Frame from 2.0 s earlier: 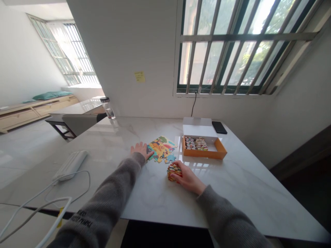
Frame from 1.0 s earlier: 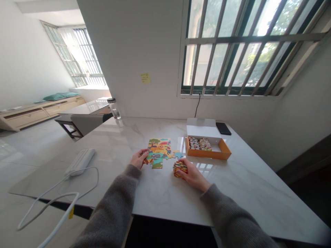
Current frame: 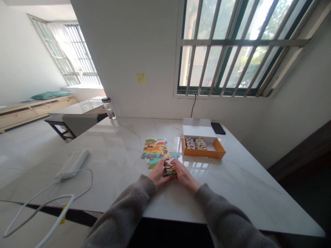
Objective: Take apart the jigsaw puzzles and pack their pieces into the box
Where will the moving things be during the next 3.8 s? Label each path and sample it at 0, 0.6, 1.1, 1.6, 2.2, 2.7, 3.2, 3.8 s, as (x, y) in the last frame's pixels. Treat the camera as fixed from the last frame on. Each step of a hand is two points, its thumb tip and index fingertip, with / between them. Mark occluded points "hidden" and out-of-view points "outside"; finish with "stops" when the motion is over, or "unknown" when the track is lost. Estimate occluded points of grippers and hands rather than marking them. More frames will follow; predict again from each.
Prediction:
stack of puzzle pieces: (170, 168) (166, 169) (169, 170) (167, 169) (165, 169) (139, 159) (145, 167) (150, 165)
left hand: (171, 176)/(170, 161) (169, 176)/(171, 162) (167, 178)/(170, 165) (164, 177)/(168, 161) (166, 178)/(167, 162) (142, 160)/(140, 153) (148, 168)/(151, 159) (152, 167)/(152, 158)
right hand: (174, 161)/(171, 167) (173, 170)/(167, 167) (181, 161)/(176, 158) (176, 164)/(175, 153) (170, 171)/(166, 171) (169, 168)/(163, 161) (166, 167)/(162, 162) (168, 173)/(165, 165)

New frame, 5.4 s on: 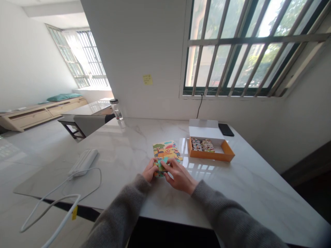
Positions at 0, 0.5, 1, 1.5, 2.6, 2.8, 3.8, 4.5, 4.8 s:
stack of puzzle pieces: (159, 169) (168, 166) (170, 169) (174, 173) (182, 162) (179, 166) (174, 172) (178, 171) (179, 172)
left hand: (159, 168)/(160, 161) (168, 176)/(167, 161) (166, 180)/(167, 164) (157, 153)/(156, 146) (160, 159)/(158, 161) (173, 173)/(167, 175) (173, 181)/(170, 165) (161, 165)/(165, 159) (163, 162)/(168, 160)
right hand: (166, 173)/(159, 163) (171, 174)/(170, 155) (174, 177)/(169, 161) (178, 181)/(173, 168) (181, 164)/(182, 157) (180, 167)/(181, 158) (178, 178)/(174, 168) (180, 177)/(177, 164) (180, 176)/(177, 165)

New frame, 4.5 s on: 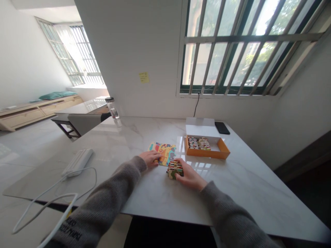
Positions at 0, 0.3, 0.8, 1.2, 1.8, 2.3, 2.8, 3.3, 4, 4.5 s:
stack of puzzle pieces: (175, 169) (175, 170) (175, 169) (177, 168) (181, 167) (180, 165) (178, 166) (175, 166) stops
left hand: (158, 164)/(162, 158) (160, 160)/(165, 158) (161, 156)/(165, 154) (166, 164)/(172, 158) (171, 179)/(179, 172) (172, 180)/(180, 171) (170, 175)/(173, 166) (177, 175)/(175, 157) (159, 152)/(161, 144) (158, 149)/(157, 144)
right hand: (177, 175)/(173, 162) (177, 174)/(174, 163) (178, 174)/(174, 162) (177, 169)/(176, 160) (186, 174)/(179, 158) (182, 173)/(179, 158) (182, 171)/(178, 158) (176, 163)/(173, 162) (176, 170)/(175, 157) (175, 171)/(175, 157)

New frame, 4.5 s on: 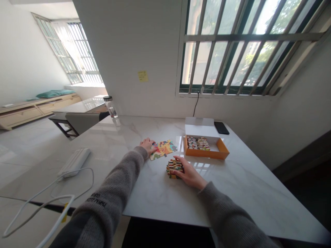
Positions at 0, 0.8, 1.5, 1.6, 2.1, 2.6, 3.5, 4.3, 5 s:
colorful jigsaw puzzle: (162, 149) (159, 152) (162, 162) (163, 162) (163, 168) (161, 161) (162, 156) stops
left hand: (156, 149)/(155, 143) (152, 147)/(149, 147) (163, 161)/(159, 160) (163, 161)/(160, 160) (166, 165)/(169, 158) (162, 156)/(161, 156) (168, 164)/(167, 157) (170, 172)/(167, 171) (166, 169)/(165, 169)
right hand: (174, 171)/(173, 157) (174, 171)/(173, 157) (175, 167)/(175, 153) (176, 167)/(176, 151) (178, 169)/(170, 158) (175, 167)/(175, 151) (177, 168)/(173, 156) (177, 165)/(173, 157) (175, 171)/(172, 158)

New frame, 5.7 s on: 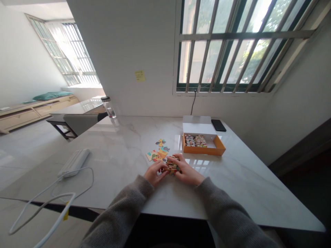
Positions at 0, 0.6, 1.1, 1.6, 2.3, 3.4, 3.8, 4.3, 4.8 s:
left hand: (168, 171)/(167, 170) (170, 172)/(166, 166) (162, 161)/(158, 150) (159, 157)/(155, 153) (171, 169)/(169, 167) (175, 172)/(174, 151) (175, 172)/(173, 151) (152, 160)/(150, 148) (158, 161)/(155, 160)
right hand: (178, 173)/(167, 157) (175, 173)/(167, 156) (175, 173)/(167, 156) (176, 172)/(168, 156) (179, 169)/(171, 157) (178, 158)/(175, 151) (174, 166)/(173, 149) stops

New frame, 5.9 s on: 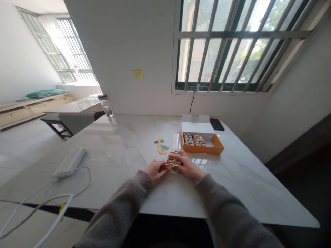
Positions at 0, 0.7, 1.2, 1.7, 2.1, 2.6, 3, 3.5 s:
left hand: (169, 170)/(164, 172) (170, 170)/(165, 167) (164, 160)/(163, 158) (165, 151)/(162, 144) (161, 147)/(157, 142) (171, 162)/(172, 160) (172, 169)/(171, 150) (174, 172)/(171, 149)
right hand: (174, 164)/(169, 156) (173, 158)/(168, 158) (170, 161)/(169, 150) (170, 171)/(169, 151) (170, 169)/(170, 150) (175, 159)/(171, 149) (177, 153)/(172, 150) (170, 164)/(170, 151)

